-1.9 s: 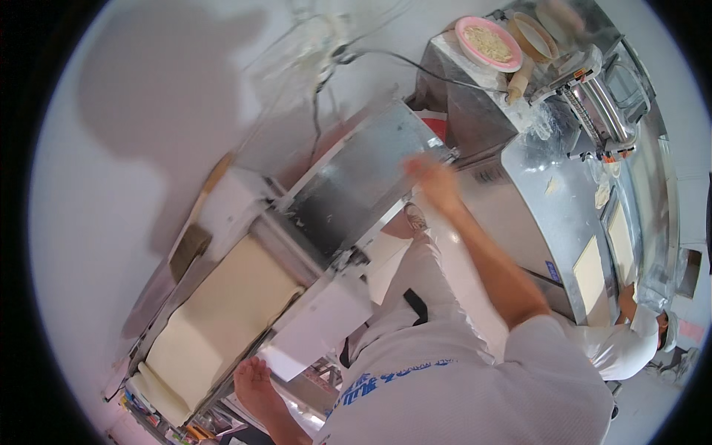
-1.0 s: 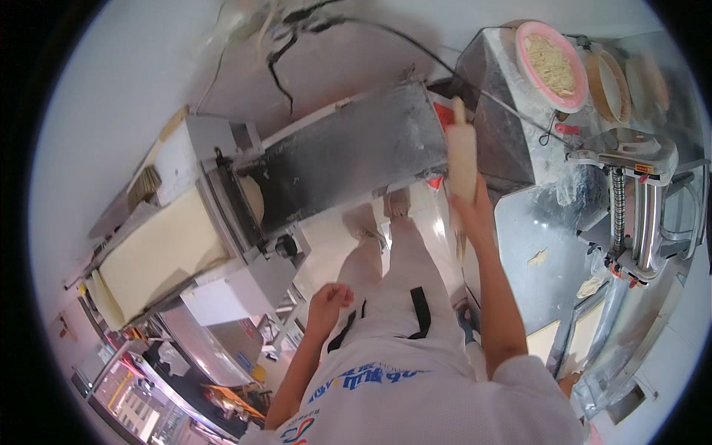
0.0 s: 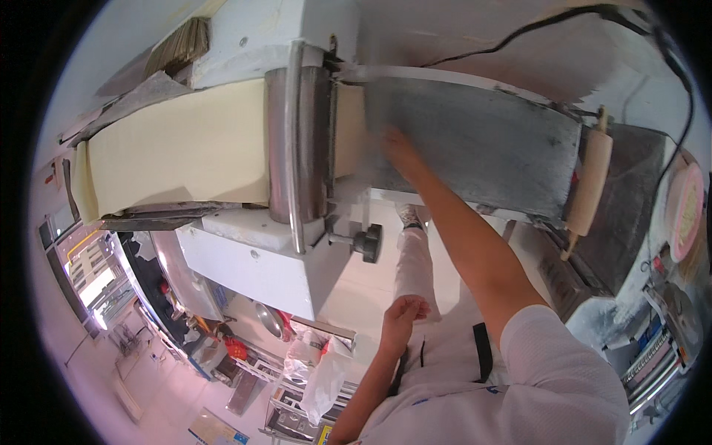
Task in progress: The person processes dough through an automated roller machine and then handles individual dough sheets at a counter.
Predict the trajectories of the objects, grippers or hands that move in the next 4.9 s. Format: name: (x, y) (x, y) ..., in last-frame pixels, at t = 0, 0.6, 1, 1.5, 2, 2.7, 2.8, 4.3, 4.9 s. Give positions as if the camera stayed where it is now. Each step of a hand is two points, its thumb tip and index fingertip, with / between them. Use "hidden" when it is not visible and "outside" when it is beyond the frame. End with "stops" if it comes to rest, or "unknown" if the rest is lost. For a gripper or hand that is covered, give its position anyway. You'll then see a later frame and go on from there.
wooden rolling pin: (590, 181) (590, 181) (590, 181) (590, 181) (590, 181) (590, 181) (590, 181) (589, 169) (571, 166)
long dough sheet: (195, 150) (242, 155) (438, 186) (612, 252) (669, 243) (691, 208) (686, 202) (243, 177) (240, 148)
left hand: (415, 302)/(422, 300) (394, 183)/(403, 170) (452, 203)/(442, 191) (493, 207)/(483, 197) (532, 214)/(529, 221) (592, 183)/(585, 171) (595, 185)/(586, 175) (447, 318)/(447, 316) (224, 299)/(231, 293)
right hand: (368, 138)/(381, 129) (463, 151)/(452, 134) (525, 160)/(536, 149) (588, 170)/(591, 163) (607, 168)/(606, 164) (583, 202)/(594, 178) (573, 199)/(588, 168) (607, 158)/(600, 159) (579, 139)/(585, 134)

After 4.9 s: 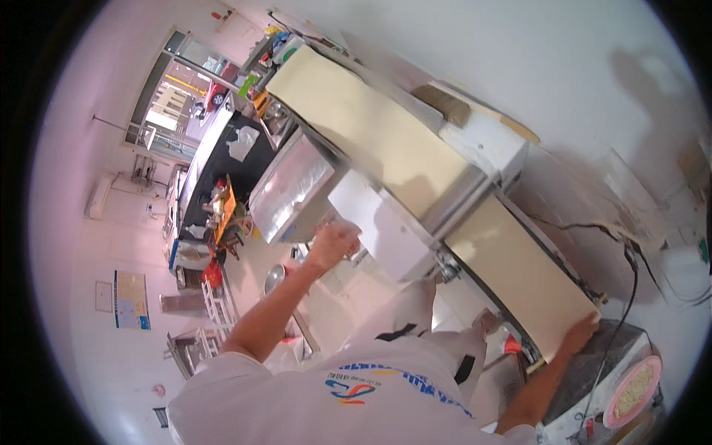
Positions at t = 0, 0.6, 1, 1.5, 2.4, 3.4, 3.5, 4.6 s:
wooden rolling pin: (570, 330) (577, 342) (573, 335) (577, 345) (580, 343) stops
left hand: (357, 231)/(358, 233) (361, 109)/(370, 86) (361, 113)/(375, 91) (371, 111)/(380, 96) (381, 114)/(390, 102) (399, 129)/(398, 117) (400, 133)/(399, 118) (329, 93)/(304, 85)
right hand: (586, 315)/(593, 317) (600, 325)/(609, 331) (602, 327)/(608, 330) (598, 334)/(602, 344) (600, 343)/(596, 352) (597, 335)/(601, 351) (596, 332)/(601, 348) (605, 332)/(605, 342)

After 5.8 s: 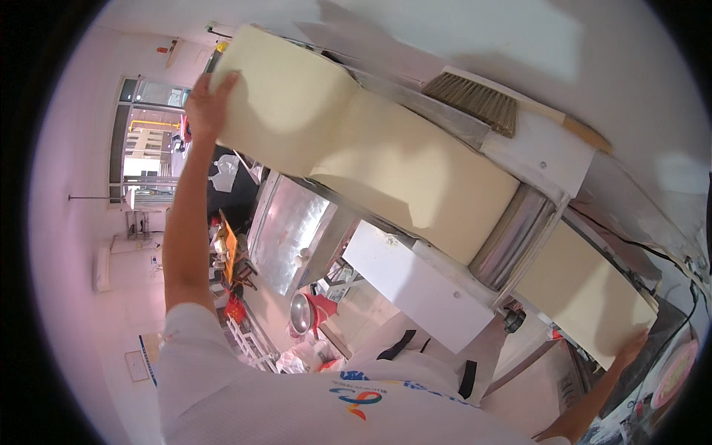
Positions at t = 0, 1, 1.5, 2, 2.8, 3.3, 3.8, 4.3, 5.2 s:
long dough sheet: (439, 187) (538, 247) (547, 256) (547, 260) (538, 253) (538, 253) (534, 253) (536, 253) (541, 257)
left hand: (239, 86)/(227, 89) (327, 126)/(314, 107) (370, 156)/(345, 123) (382, 165)/(356, 132) (414, 178)/(383, 143) (433, 190)/(403, 152) (446, 199)/(418, 165) (450, 222)/(439, 184) (345, 131)/(337, 137)
right hand: (648, 327)/(649, 332) (644, 334)/(650, 336) (650, 328)/(650, 328) (650, 323)/(654, 328) (650, 324)/(652, 322) (652, 327)/(649, 327) (650, 311)/(652, 323) (657, 321)/(653, 320) (652, 316)/(651, 322)

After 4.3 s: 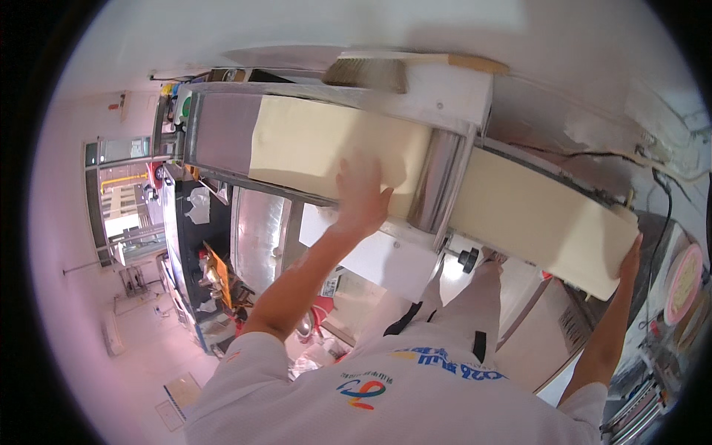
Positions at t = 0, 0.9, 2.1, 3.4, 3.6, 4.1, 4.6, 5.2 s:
long dough sheet: (476, 195) (478, 196) (495, 199) (490, 209) (497, 205) (497, 206) (509, 209) (513, 213)
left hand: (382, 187)/(363, 158) (278, 137)/(275, 144) (308, 141)/(302, 147) (325, 134)/(302, 137) (329, 127)/(307, 126) (337, 130)/(312, 126) (343, 128)/(314, 125) (359, 125)/(322, 126)
right hand: (637, 234)/(635, 235) (630, 230)/(633, 237) (638, 233)/(646, 237) (628, 216)/(632, 225) (642, 229)/(636, 238) (635, 229)/(637, 232) (640, 234)/(638, 235) (633, 233)/(641, 230)

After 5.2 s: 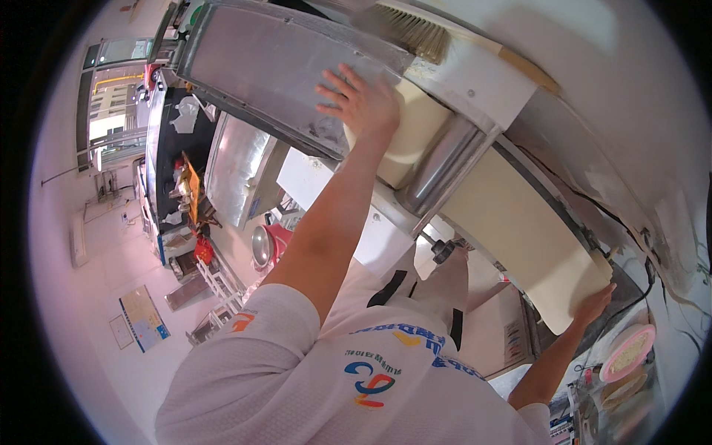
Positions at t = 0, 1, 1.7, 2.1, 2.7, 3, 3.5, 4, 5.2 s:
wooden rolling pin: (577, 293) (575, 285) (576, 286) (573, 285) (569, 283) (564, 279) (569, 286) stops
long dough sheet: (506, 222) (522, 237) (538, 245) (544, 259) (563, 282) (560, 279) (566, 287) stops
left hand: (381, 78)/(339, 67) (359, 109)/(347, 96) (463, 318)/(458, 312) unknown
right hand: (604, 286)/(612, 285) (605, 277)/(603, 271) (599, 280)/(605, 283) (596, 285)/(597, 284) (595, 289)/(588, 279) (590, 296)/(582, 282) (589, 302)/(585, 291) (590, 302)/(598, 301) (564, 334)/(574, 330)

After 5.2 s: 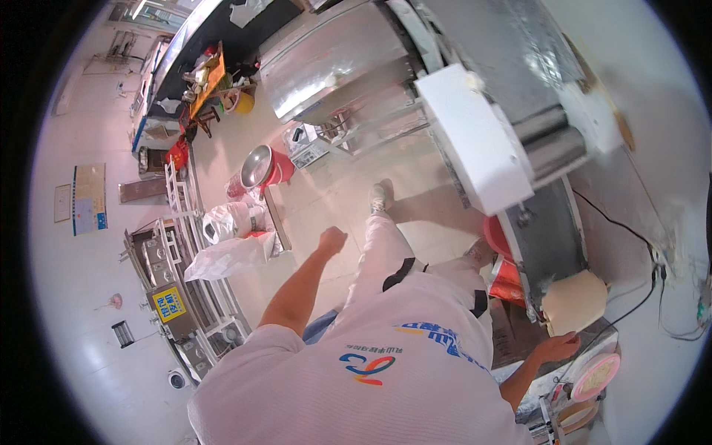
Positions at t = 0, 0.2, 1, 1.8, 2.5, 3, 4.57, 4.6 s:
wooden rolling pin: (576, 303) (576, 303) (576, 303) (576, 303) (576, 303) (576, 303) (562, 326) (561, 327)
long dough sheet: (575, 303) (575, 303) (575, 303) (575, 303) (575, 303) (575, 303) (549, 319) (548, 318)
left hand: (348, 235)/(342, 239) (309, 182)/(300, 180) (307, 139)/(308, 134) (311, 127)/(310, 128) (344, 195)/(344, 198) (501, 284)/(488, 282) (548, 274)/(554, 277) (545, 275)/(554, 276)
right hand: (575, 333)/(578, 335) (520, 322)/(525, 324) (397, 324)/(403, 328) (385, 322)/(394, 322) (405, 310)/(405, 312) (495, 333)/(494, 333) (598, 309)/(586, 291) (597, 306)/(584, 289)

